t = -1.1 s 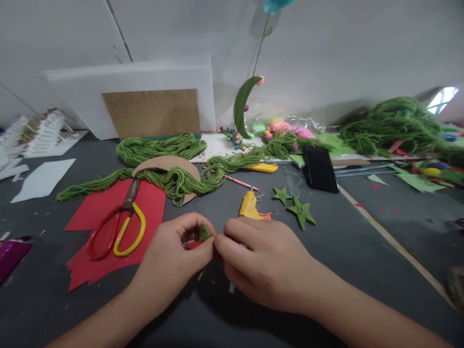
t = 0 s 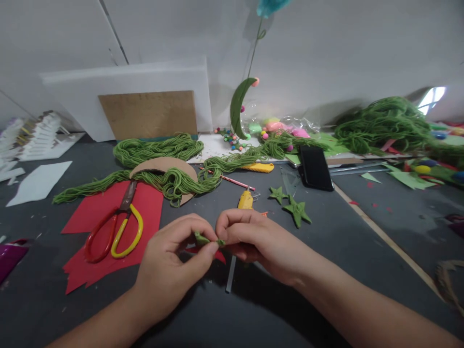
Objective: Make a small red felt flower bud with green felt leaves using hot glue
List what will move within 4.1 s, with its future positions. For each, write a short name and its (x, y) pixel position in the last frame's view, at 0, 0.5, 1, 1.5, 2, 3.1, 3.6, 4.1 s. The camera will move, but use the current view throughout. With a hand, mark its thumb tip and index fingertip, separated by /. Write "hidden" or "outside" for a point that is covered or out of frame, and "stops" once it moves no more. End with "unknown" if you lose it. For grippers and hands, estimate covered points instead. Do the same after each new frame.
red star partly wrapped in green yarn: (207, 245) (198, 232) (198, 234) (205, 234) (212, 241) (194, 220) (198, 225) (200, 226)
left hand: (211, 241)/(214, 248) (207, 222)/(203, 226) (207, 236)/(209, 240) (217, 235)/(212, 236) (220, 243)/(218, 250) (209, 222)/(204, 224) (211, 227)/(208, 228) (212, 227)/(211, 228)
right hand: (223, 242)/(226, 243) (218, 234)/(217, 241) (217, 243)/(215, 246) (214, 223)/(220, 229) (219, 232)/(224, 238) (218, 223)/(212, 216) (218, 226)/(214, 228) (217, 226)/(215, 228)

